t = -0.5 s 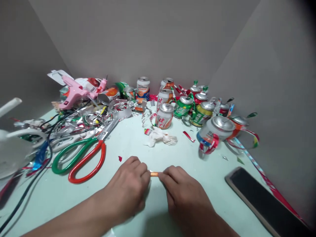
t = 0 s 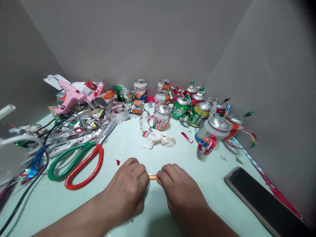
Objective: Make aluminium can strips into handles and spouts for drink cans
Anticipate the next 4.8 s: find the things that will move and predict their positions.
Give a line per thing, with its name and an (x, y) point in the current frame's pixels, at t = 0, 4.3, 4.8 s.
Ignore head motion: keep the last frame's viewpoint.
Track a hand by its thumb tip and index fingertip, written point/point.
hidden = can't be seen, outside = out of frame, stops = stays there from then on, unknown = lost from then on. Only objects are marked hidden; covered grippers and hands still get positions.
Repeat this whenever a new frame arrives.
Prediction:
left hand: (138, 185)/(145, 188) (147, 173)/(143, 177) (147, 174)/(143, 178)

